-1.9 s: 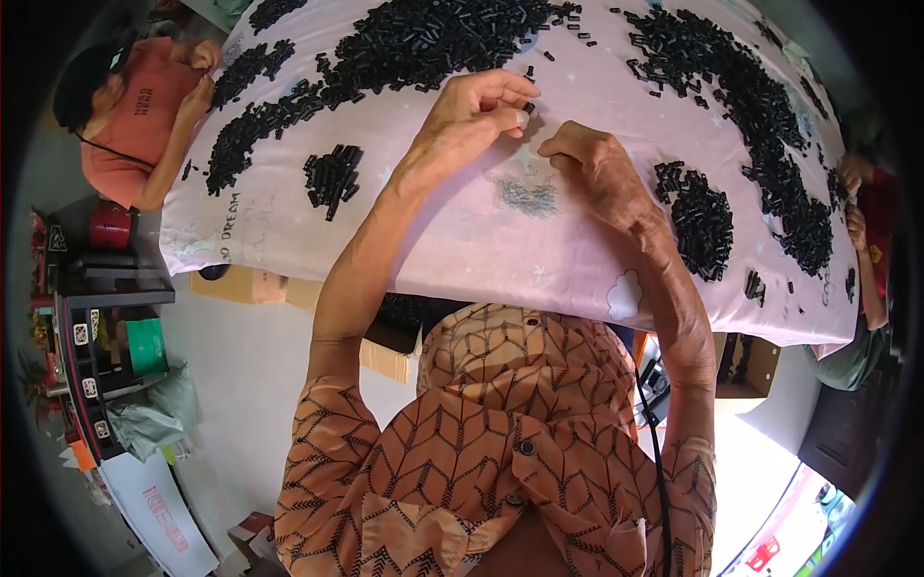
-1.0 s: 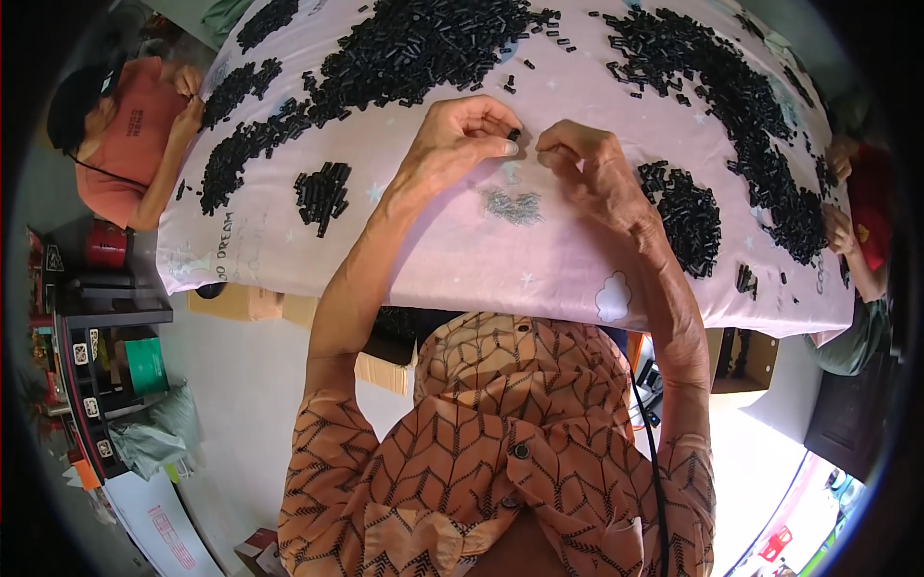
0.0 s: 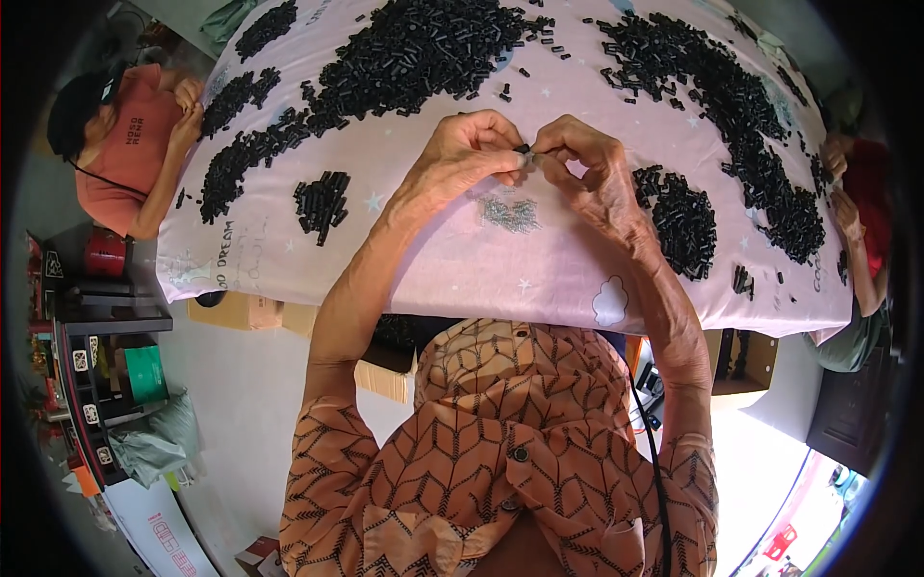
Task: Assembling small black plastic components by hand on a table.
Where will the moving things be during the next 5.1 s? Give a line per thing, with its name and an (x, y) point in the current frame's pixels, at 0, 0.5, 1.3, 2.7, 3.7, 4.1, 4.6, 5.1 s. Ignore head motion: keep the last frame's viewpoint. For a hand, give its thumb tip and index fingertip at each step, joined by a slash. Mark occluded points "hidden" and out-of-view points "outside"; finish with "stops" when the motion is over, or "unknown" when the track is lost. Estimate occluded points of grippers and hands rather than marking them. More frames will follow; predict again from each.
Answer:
black plastic shell: (523, 149) (518, 152) (455, 84) (498, 116) (522, 138) (523, 140) stops
small black plastic insert: hidden hidden hidden (545, 136) (543, 143) (538, 145) (536, 152) (530, 149)
left hand: (518, 159)/(518, 150) (511, 163)/(515, 148) (454, 96)/(463, 81) (493, 126)/(499, 111) (519, 152)/(525, 131) (520, 151)/(526, 133) (520, 154)/(528, 142) (516, 157)/(526, 142)
right hand: (546, 162)/(538, 158) (545, 156)/(541, 151) (566, 144)/(556, 137) (555, 136)/(552, 131) (553, 157)/(554, 149) (551, 159)/(556, 150) (553, 174)/(549, 157) (534, 176)/(544, 159)

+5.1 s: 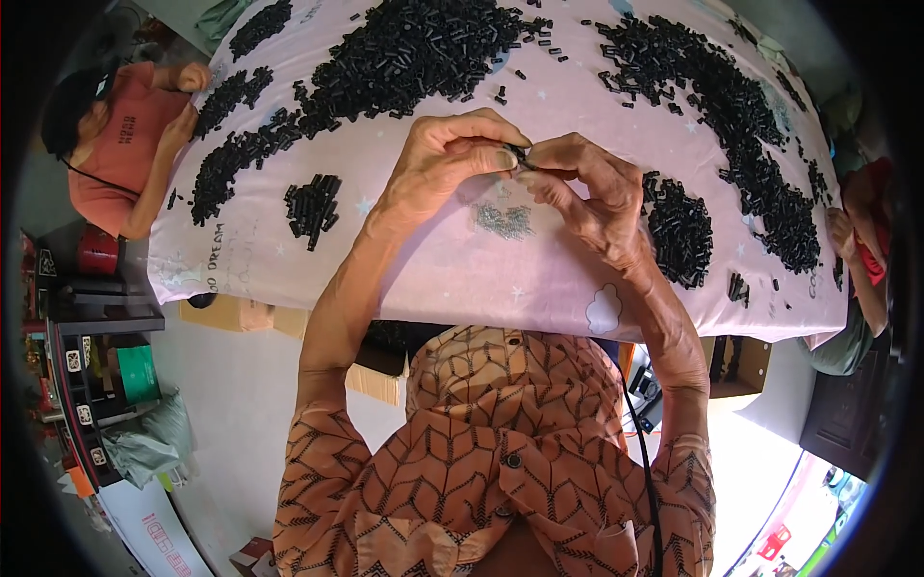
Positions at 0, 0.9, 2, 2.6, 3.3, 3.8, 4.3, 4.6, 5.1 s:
black plastic shell: (517, 153) (521, 170) (542, 173) (545, 184) (350, 145) hidden hidden hidden hidden
black plastic shell: hidden hidden hidden hidden hidden hidden hidden (417, 132) (441, 120)
left hand: (509, 163)/(520, 147) (513, 182)/(520, 132) (513, 151)/(536, 134) (513, 151)/(544, 140) (359, 159)/(362, 145) (318, 181)/(318, 175) (369, 116)/(387, 103) (393, 125)/(412, 113) (434, 124)/(444, 122)
right hand: (528, 183)/(538, 166) (508, 208)/(511, 146) (518, 203)/(531, 158) (520, 209)/(527, 157) (533, 163)/(540, 131) (541, 163)/(539, 140) (548, 161)/(548, 153) stops

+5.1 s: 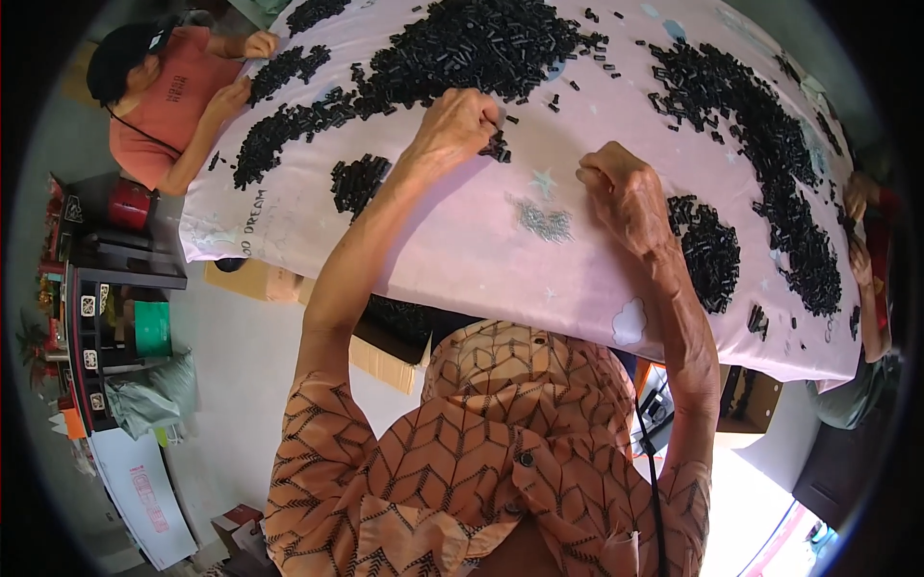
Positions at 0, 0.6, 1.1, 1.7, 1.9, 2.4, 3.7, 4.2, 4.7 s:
black plastic shell: (485, 122) (526, 109) (557, 124) (553, 133) (553, 134) (521, 104) (543, 118) (549, 121) (558, 125)
left hand: (478, 126)/(487, 124) (526, 113)/(537, 101) (533, 139)/(540, 120) (544, 141)/(550, 128) (545, 138)/(549, 129) (516, 109)/(522, 95) (537, 130)/(542, 111) (541, 128)/(548, 115) (544, 130)/(556, 120)
right hand: (586, 174)/(583, 169) (547, 188)/(547, 184) (546, 172)/(543, 172) (574, 137)/(567, 127) (575, 141)/(568, 129) (573, 140)/(562, 107) (591, 142)/(589, 127) (579, 119)/(580, 127) (595, 137)/(585, 125)

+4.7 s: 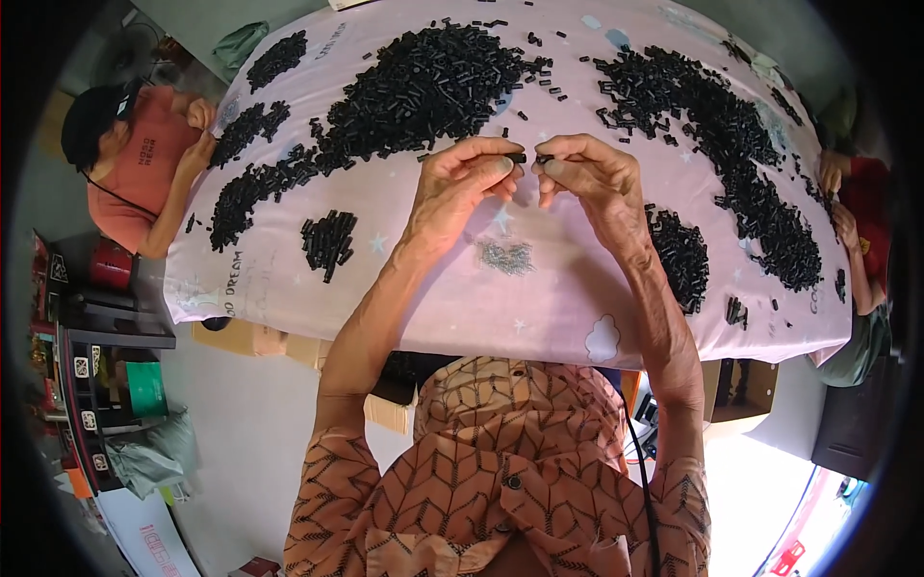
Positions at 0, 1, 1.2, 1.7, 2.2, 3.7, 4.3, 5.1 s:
black plastic shell: (517, 157) (514, 161) (516, 160) (515, 164) (517, 173) (508, 177) (516, 208) (523, 223)
small black plastic insert: (544, 159) (536, 163) (530, 167) (535, 169) (529, 174) hidden hidden hidden
left hand: (503, 165)/(515, 152) (501, 162)/(516, 153) (505, 169)/(518, 156) (509, 175)/(514, 158) (516, 185)/(520, 167) (504, 190)/(512, 145) (508, 221)/(529, 156) (515, 209)/(541, 166)
right hand: (553, 166)/(543, 154) (545, 173)/(538, 163) (545, 173)/(536, 163) (551, 165)/(541, 165) (544, 171)/(538, 174) (500, 224)/(522, 163) (498, 237)/(499, 185) (505, 240)/(506, 193)

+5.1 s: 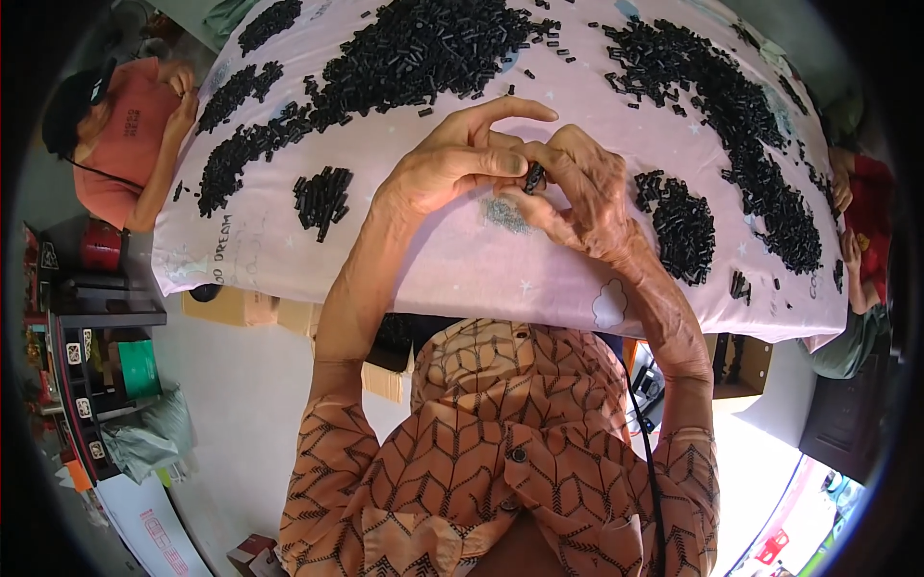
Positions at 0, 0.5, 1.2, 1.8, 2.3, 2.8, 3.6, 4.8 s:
black plastic shell: (534, 177) (542, 178) (460, 132) hidden hidden hidden hidden hidden
black plastic shell: hidden hidden hidden hidden hidden hidden (503, 120) (529, 131)
left hand: (529, 160)/(553, 120) (535, 160)/(555, 128) (449, 137)/(453, 121) (303, 165)/(308, 157) (418, 111)/(424, 103) (445, 111)/(452, 103) (499, 132)/(505, 116) (509, 131)/(514, 127)
right hand: (514, 195)/(517, 145) (518, 192)/(526, 149) (514, 173)/(524, 123) (525, 160)/(533, 132) (532, 163)/(542, 153) (536, 158)/(541, 153) (527, 186)/(523, 186) (549, 131)/(545, 124)

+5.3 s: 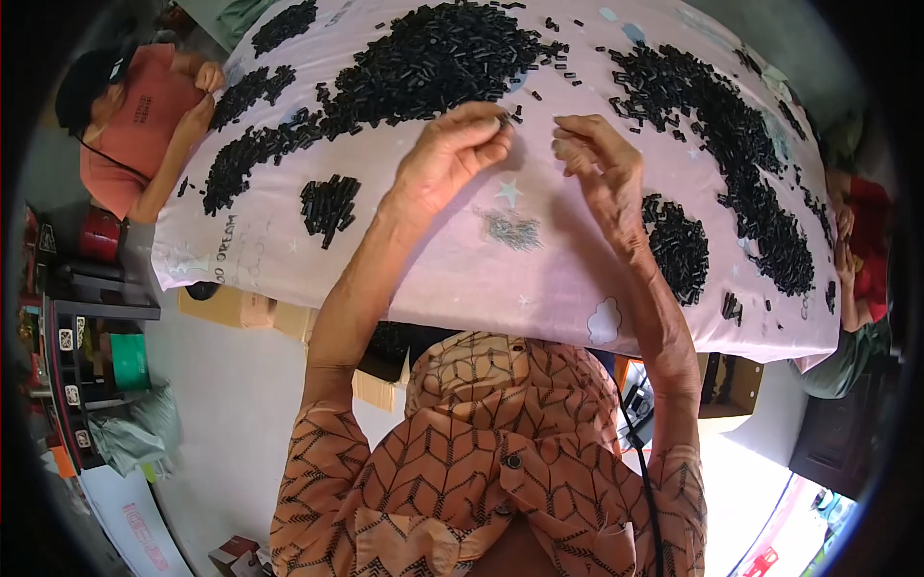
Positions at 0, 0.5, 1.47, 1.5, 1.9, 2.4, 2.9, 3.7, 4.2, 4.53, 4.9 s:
black plastic shell: (504, 120) (442, 85) (518, 131) (518, 133) (532, 145) (532, 149) (533, 148) (528, 154) (525, 156) (526, 165) (529, 191)
small black plastic insert: hidden (475, 131) (546, 146) (547, 146) (551, 148) (548, 153) (545, 150) (535, 157) hidden hidden hidden
left hand: (486, 122)/(498, 113) (425, 88)/(437, 80) (501, 132)/(515, 125) (502, 134)/(515, 126) (513, 148)/(526, 138) (525, 156)/(532, 144) (527, 157)/(534, 142) (519, 157)/(527, 147) (515, 158)/(527, 140) (519, 173)/(534, 147) (521, 198)/(540, 143)
right hand: (558, 148)/(557, 132) (490, 131)/(484, 127) (555, 155)/(551, 145) (556, 155)/(552, 146) (555, 161)/(559, 151) (554, 165)/(558, 156) (562, 156)/(555, 153) (546, 166)/(542, 161) (537, 177)/(544, 173) (522, 193)/(545, 168) (505, 220)/(515, 161)

